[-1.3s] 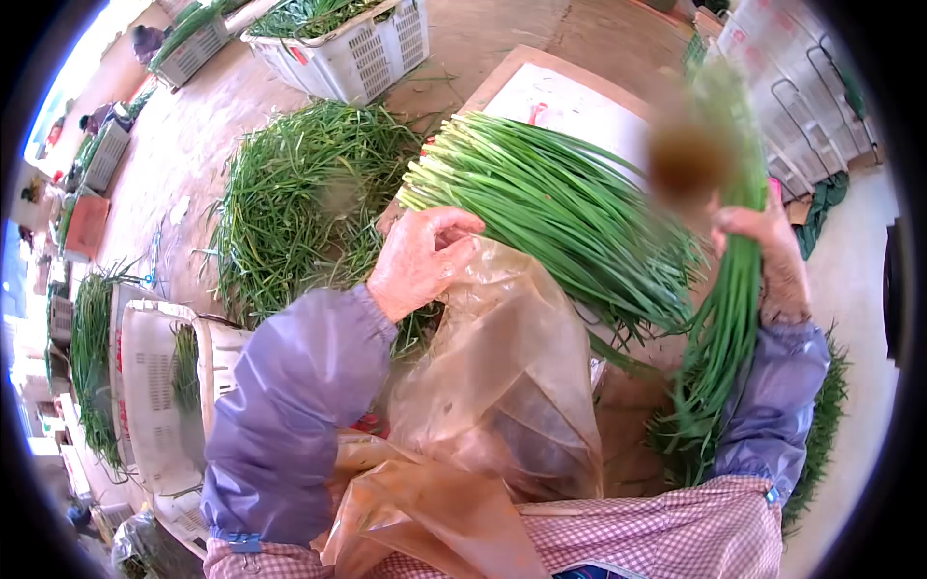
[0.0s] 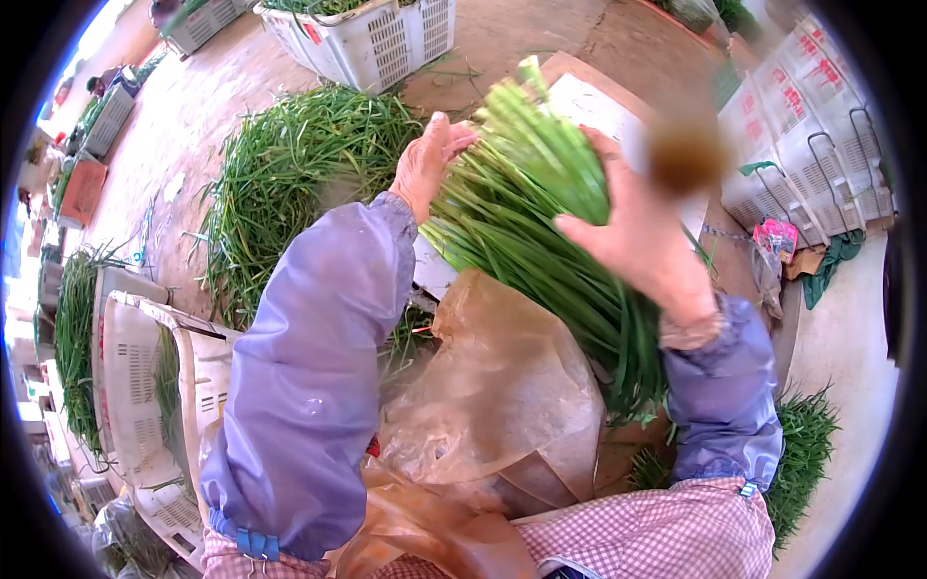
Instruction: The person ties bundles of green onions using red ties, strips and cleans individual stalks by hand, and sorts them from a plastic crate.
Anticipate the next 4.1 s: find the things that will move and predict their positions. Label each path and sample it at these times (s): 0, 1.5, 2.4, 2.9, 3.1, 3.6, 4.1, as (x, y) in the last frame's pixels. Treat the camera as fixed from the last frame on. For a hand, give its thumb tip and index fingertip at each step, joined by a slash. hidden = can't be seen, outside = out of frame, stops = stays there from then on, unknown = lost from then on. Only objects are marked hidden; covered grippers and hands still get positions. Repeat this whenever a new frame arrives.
bundle of green onions: (533, 253) (518, 240) stops
red tie: (575, 137) (575, 137) (466, 296) (496, 333) (489, 313) (516, 327) (512, 323)
left hand: (441, 109)/(464, 128) (408, 227)/(409, 221) (431, 314)/(421, 313) (480, 325)/(491, 301) (474, 317)/(474, 311) (483, 326)/(487, 315) (476, 324)/(479, 318)
right hand: (562, 222)/(590, 131) (543, 243)/(558, 170) (462, 303)/(470, 301) (492, 338)/(490, 331) (556, 131)/(553, 132) (569, 149)/(580, 147) (592, 167)/(601, 171)

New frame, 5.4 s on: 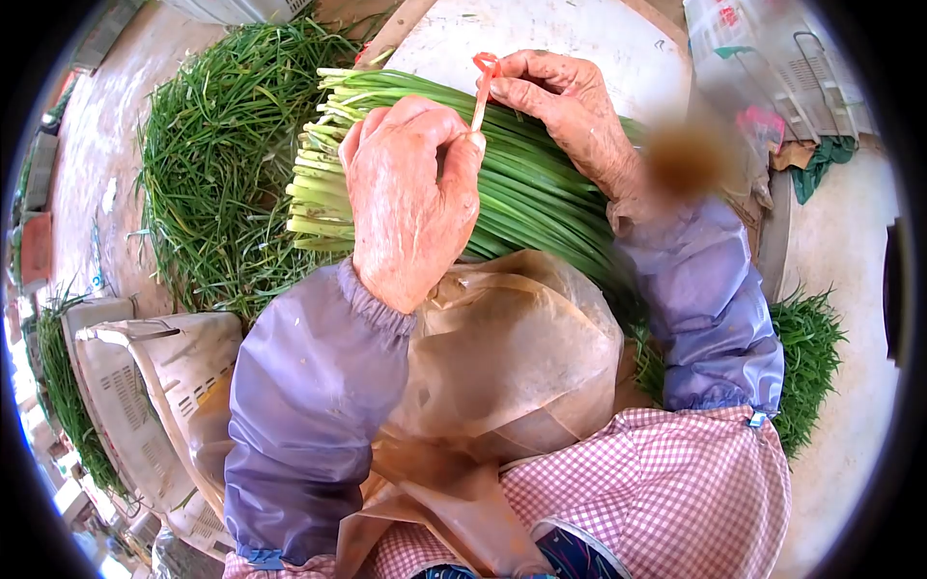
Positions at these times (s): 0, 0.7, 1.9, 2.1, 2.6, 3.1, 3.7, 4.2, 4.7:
bundle of green onions: (500, 181) (496, 183) (529, 120) (541, 120) outside outside (535, 105) (525, 123) (503, 141)
red tie: (482, 87) (476, 96) (483, 151) (490, 117) (491, 104) (492, 88) (489, 199) (488, 207) (479, 169)
left hand: (470, 138)/(461, 150) (477, 119)/(467, 94) (497, 147)/(470, 35) (517, 169)/(469, 120) (524, 186)/outside (476, 222)/outside (471, 203)/(485, 92) (453, 209)/(463, 89) (276, 177)/(276, 145)
right hand: (495, 86)/(482, 83) (483, 82)/(490, 77) (466, 229)/(463, 234) (500, 207)/(494, 210) (601, 107)/(587, 81) (513, 144)/(491, 104) (532, 184)/(497, 223) (515, 271)/(509, 293) (555, 255)/(558, 247)

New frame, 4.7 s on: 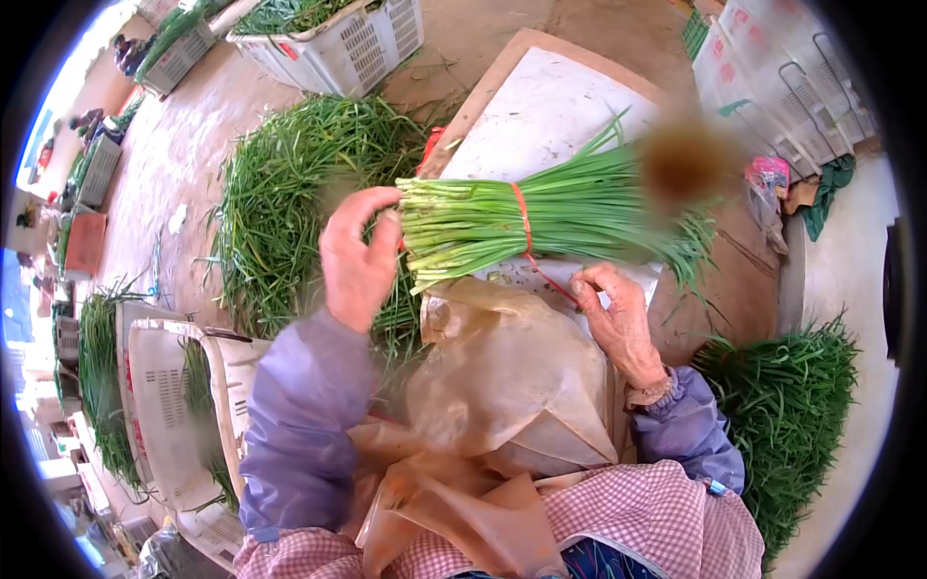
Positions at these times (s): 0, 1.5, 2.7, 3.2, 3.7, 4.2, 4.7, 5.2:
bundle of green onions: (550, 214) (550, 214) (536, 215) (535, 219) (546, 219) (608, 209) (545, 98) (188, 211)
red tie: (524, 224) (513, 199) (531, 224) (529, 222) (522, 224) hidden hidden hidden
left hand: (393, 216)/(395, 195) (361, 252)/(357, 232) (420, 217)/(419, 206) (279, 236)/(280, 231) (421, 181)/(396, 160) (535, 275)/(550, 193) (426, 279)/(364, 146) (285, 420)/(198, 370)
right hand: (577, 285)/(579, 281) (507, 238)/(512, 239) (557, 281)/(551, 282) (557, 276)/(551, 278) (554, 271)/(541, 269) (560, 253)/(533, 252) (478, 292)/(447, 191) (321, 444)/(283, 395)

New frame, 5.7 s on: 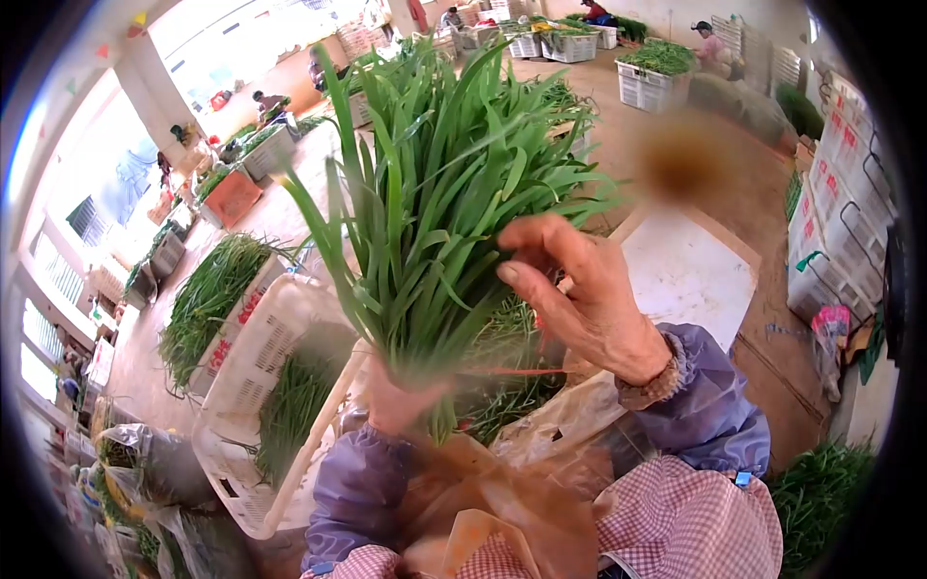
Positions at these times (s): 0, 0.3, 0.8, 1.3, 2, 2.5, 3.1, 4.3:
bundle of green onions: (435, 224) (426, 237) (432, 244) (424, 252) (416, 249) (365, 366) (372, 387) (403, 411)
red tie: (507, 372) (507, 384) (504, 391) (507, 401) (466, 400) (378, 449) hidden hidden
left hand: (447, 383)/(402, 336) (440, 392)/(391, 342) (445, 399)/(395, 342) (439, 404)/(394, 347) (378, 397)/(333, 328) (331, 482)/(286, 429) (347, 494)/(296, 449) (345, 485)/(305, 457)
right hand: (508, 271)/(516, 252) (483, 281)/(507, 280) (584, 238)/(588, 206) (528, 187)/(537, 194) (514, 288)/(523, 318) (542, 327)/(542, 331) (420, 425)/(435, 426) (527, 261)/(516, 264)

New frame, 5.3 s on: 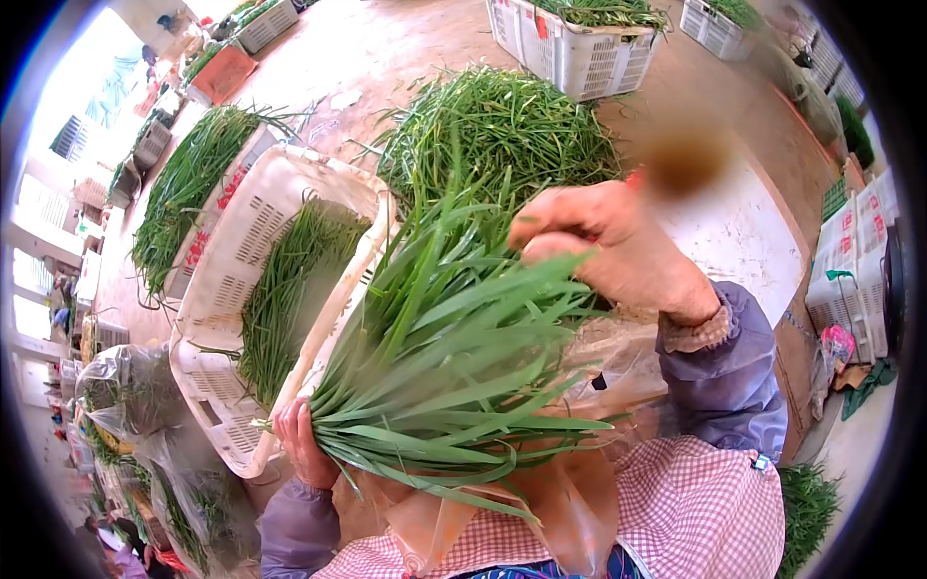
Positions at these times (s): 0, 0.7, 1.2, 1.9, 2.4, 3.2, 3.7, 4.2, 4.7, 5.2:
bundle of green onions: (435, 362) (431, 355) (453, 369) (444, 375) (422, 410) (434, 398) (392, 366) (362, 358) (377, 362) (389, 364)
left hand: (334, 426)/(303, 403) (332, 426)/(301, 404) (327, 430)/(307, 410) (348, 446)/(319, 410) (341, 465)/(327, 435) (348, 470)/(309, 445) (341, 475)/(314, 424) (333, 458)/(309, 407) (363, 458)/(304, 422) (361, 460)/(295, 423)
right hand: (528, 247)/(520, 242) (563, 157)/(548, 160) (552, 116)/(555, 151) (557, 126)/(552, 134) (450, 353)/(447, 330) (580, 150)/(568, 133) (591, 164)/(576, 169) (541, 335)/(534, 329) (407, 381)/(381, 366) (387, 350)/(396, 346)

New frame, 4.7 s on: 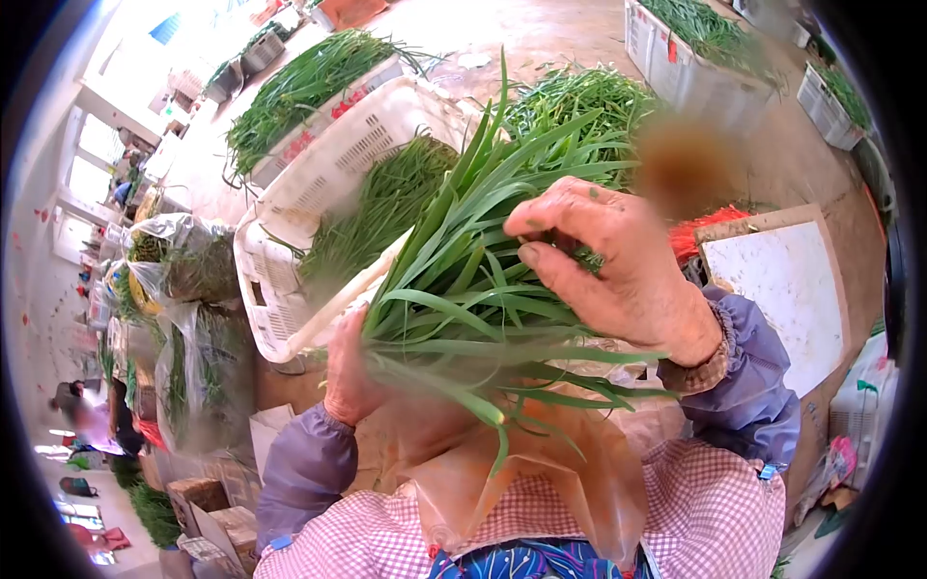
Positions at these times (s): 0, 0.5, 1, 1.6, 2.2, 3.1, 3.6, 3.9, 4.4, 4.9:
bundle of green onions: (463, 275) (472, 282) (490, 286) (459, 257) (423, 237) (415, 246) (403, 260) (411, 276) (436, 240) (408, 230)
left hand: (412, 363)/(372, 307) (405, 369)/(364, 305) (406, 365)/(371, 301) (407, 360)/(379, 292) (377, 342)/(374, 288) (333, 381)/(332, 336) (345, 357)/(344, 316) (366, 322)/(365, 283) (382, 280)/(384, 269) (359, 263)/(377, 259)
right hand: (530, 254)/(517, 230) (518, 228)/(526, 227) (597, 383)/(605, 327) (577, 310)/(560, 242) (643, 200)/(645, 204) (578, 153)/(572, 166) (480, 171)/(480, 175) (441, 201)/(447, 185) (651, 159)/(649, 134) (549, 255)/(529, 230)

